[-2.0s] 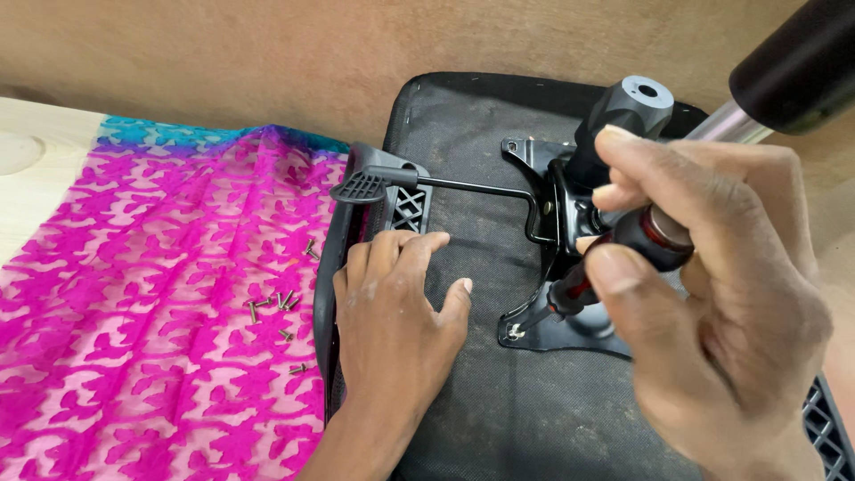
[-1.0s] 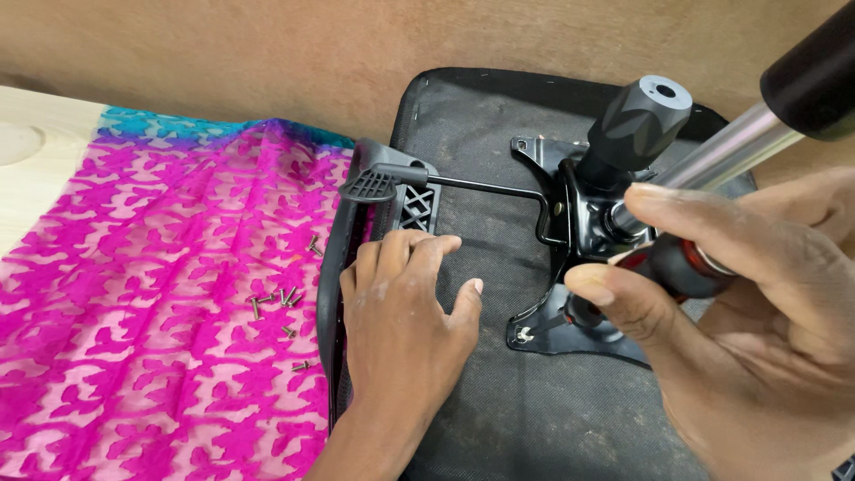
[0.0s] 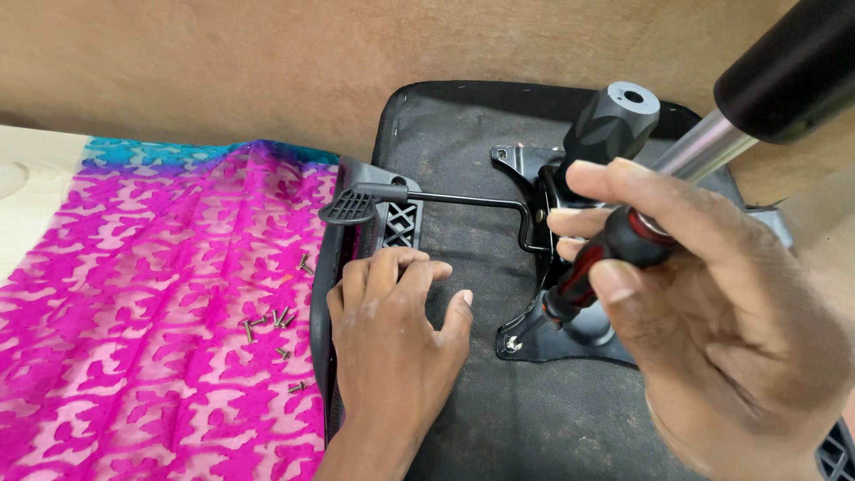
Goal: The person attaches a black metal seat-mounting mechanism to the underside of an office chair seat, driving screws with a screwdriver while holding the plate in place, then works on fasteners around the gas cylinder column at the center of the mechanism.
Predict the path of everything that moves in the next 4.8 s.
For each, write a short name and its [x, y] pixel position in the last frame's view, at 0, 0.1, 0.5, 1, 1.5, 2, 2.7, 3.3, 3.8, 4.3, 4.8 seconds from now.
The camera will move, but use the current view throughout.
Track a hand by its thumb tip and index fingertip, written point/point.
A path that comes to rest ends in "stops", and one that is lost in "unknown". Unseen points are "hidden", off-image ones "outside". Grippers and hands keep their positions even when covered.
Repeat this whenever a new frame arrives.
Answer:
red and black screwdriver: [594, 271] [600, 269] [621, 265] [607, 273] [618, 277] [614, 285] [625, 287] [616, 284] [595, 302] [601, 284] [589, 279]
left hand: [463, 301]/[441, 274] [464, 301]/[442, 276] [457, 296]/[424, 243] [472, 300]/[399, 207] [473, 303]/[403, 213] stops
right hand: [615, 276]/[635, 194] [593, 286]/[630, 201] [644, 261]/[643, 185] [608, 271]/[635, 180] [568, 283]/[625, 193] [588, 297]/[642, 209] [592, 301]/[638, 207] [602, 299]/[645, 208] [552, 328]/[595, 232] [574, 309]/[613, 218] [563, 342]/[599, 230]

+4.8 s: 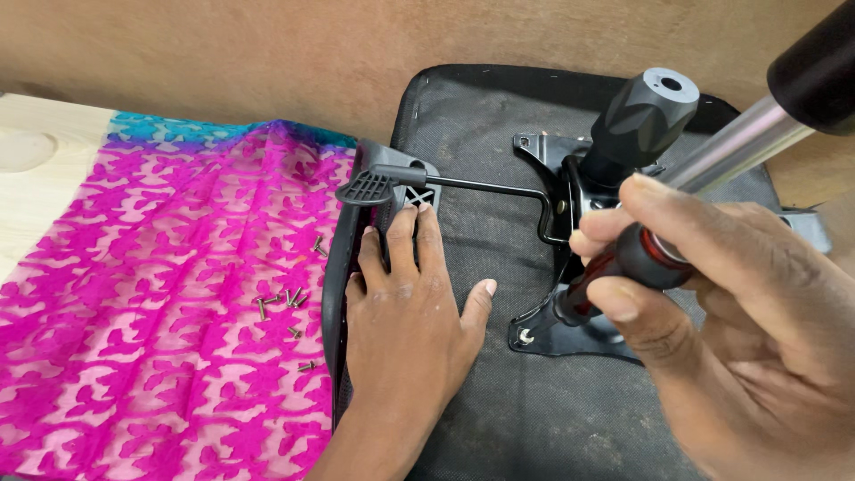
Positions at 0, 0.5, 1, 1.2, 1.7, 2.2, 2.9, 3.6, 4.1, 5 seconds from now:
red and black screwdriver: [611, 271] [610, 263] [631, 262] [633, 263] [630, 267] [621, 267] [609, 266] [658, 297] [657, 308] [614, 280]
right hand: [580, 335]/[624, 220] [631, 281]/[648, 184] [674, 255]/[660, 169] [638, 259]/[683, 165] [655, 264]/[682, 165] [628, 259]/[653, 181] [631, 257]/[634, 170] [683, 289]/[714, 188] [663, 271]/[713, 214] [627, 282]/[674, 198]

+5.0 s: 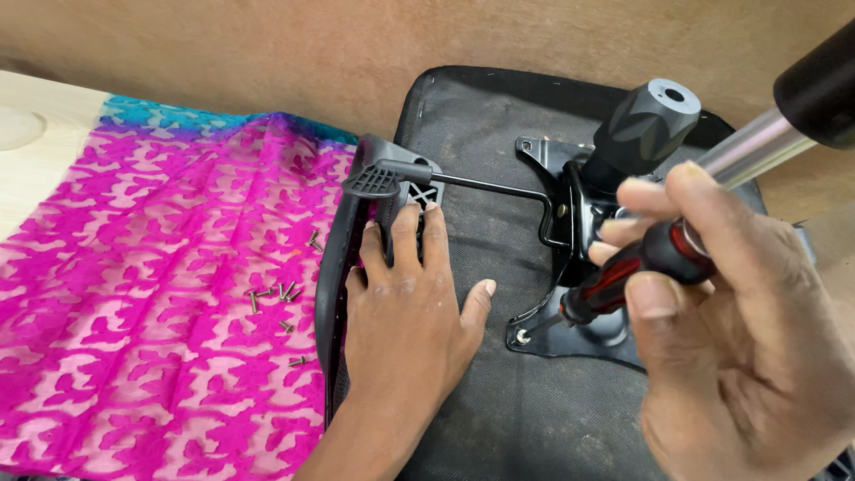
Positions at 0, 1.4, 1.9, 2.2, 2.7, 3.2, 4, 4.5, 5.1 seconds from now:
red and black screwdriver: [621, 275] [635, 283] [654, 298] [640, 279] [637, 295] [646, 297] [661, 282] [659, 275] [653, 284]
silver screw: [521, 335] [524, 335] [524, 335] [524, 336] [523, 340] [531, 342] [545, 340] stops
right hand: [633, 278]/[684, 195] [649, 247]/[676, 189] [602, 297]/[658, 213] [673, 264]/[687, 165] [671, 294]/[665, 196] [611, 308]/[677, 216] [622, 283]/[680, 186] [626, 263]/[687, 191] [607, 300]/[678, 205]

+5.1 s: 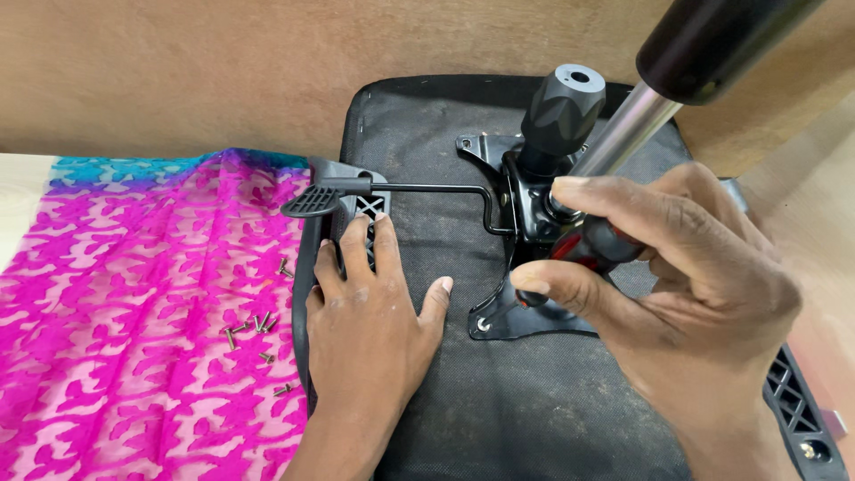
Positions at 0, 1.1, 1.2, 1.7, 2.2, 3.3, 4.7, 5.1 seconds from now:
red and black screwdriver: [572, 257] [558, 256] [556, 263] [539, 261] [563, 240] [567, 258] [559, 254] [569, 262]
right hand: [536, 277]/[581, 182] [566, 261]/[587, 172] [544, 272]/[573, 184] [535, 267]/[568, 183] [590, 227]/[591, 157] [556, 223]/[581, 153] [560, 238]/[589, 153] [551, 237]/[571, 175]

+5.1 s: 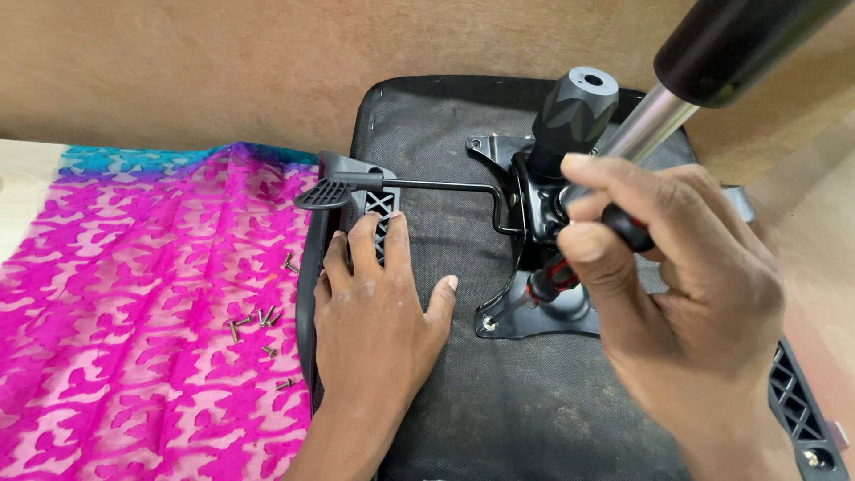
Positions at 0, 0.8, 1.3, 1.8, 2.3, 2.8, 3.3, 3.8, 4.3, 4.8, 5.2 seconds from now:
red and black screwdriver: [577, 259] [566, 249] [560, 245] [556, 246] [562, 248] [558, 245] [562, 253] [537, 257] [503, 282] [492, 415] [529, 447]
left hand: [446, 283]/[391, 212] [446, 282]/[391, 211] [447, 282]/[391, 210] [450, 280]/[394, 209] [465, 288]/[418, 225] [508, 329]/[492, 323] [504, 331]/[492, 322] [399, 271]/[385, 260] [245, 324]/[230, 331] [233, 331]/[229, 332] [241, 334]/[227, 333]
right hand: [560, 233]/[582, 172] [580, 237]/[596, 148] [554, 239]/[563, 164] [513, 272]/[567, 178] [523, 256]/[569, 189] [565, 261]/[578, 168] [520, 264]/[563, 190] [487, 277]/[535, 168] [459, 317]/[474, 236] [438, 399]/[465, 346] [452, 423]/[510, 365]

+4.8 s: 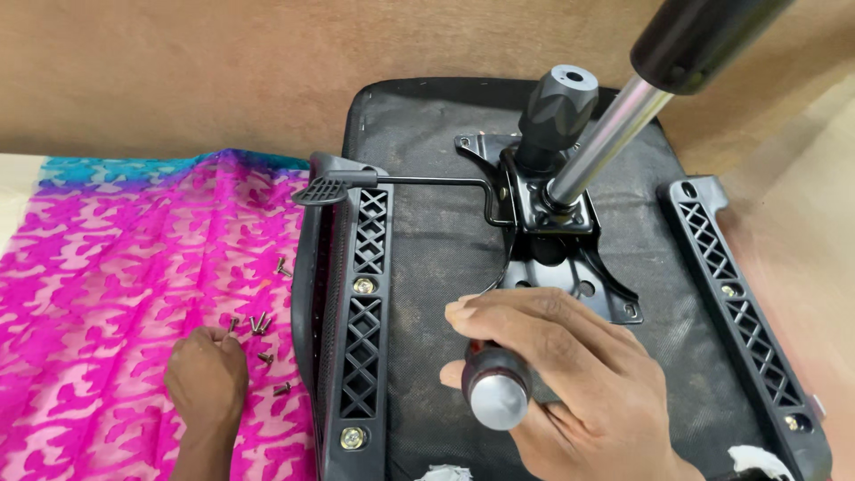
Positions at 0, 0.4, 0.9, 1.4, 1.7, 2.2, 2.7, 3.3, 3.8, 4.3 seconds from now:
red and black screwdriver: [494, 378] [531, 400] [568, 353] [578, 346] [577, 331] [577, 304] [584, 147] [488, 29] [534, 1] [512, 14]
silver screw: hidden hidden hidden [294, 171] [420, 100] [466, 135] [474, 140] [464, 151] [469, 139] [468, 139]
left hand: [226, 339]/[222, 341] [235, 341]/[220, 342] [196, 297]/[184, 290] [324, 165]/[299, 133] [443, 107]/[427, 82] [473, 124]/[471, 116] [462, 142]/[475, 132] [458, 148]/[469, 134] [468, 150]/[472, 135] [468, 153]/[472, 138]
right hand: [443, 370]/[467, 316] [459, 387]/[509, 326] [495, 362]/[551, 305] [501, 353]/[568, 291] [507, 342]/[565, 275] [517, 312]/[573, 255] [530, 173]/[591, 127] [463, 56]/outside [505, 14]/outside [484, 32]/outside

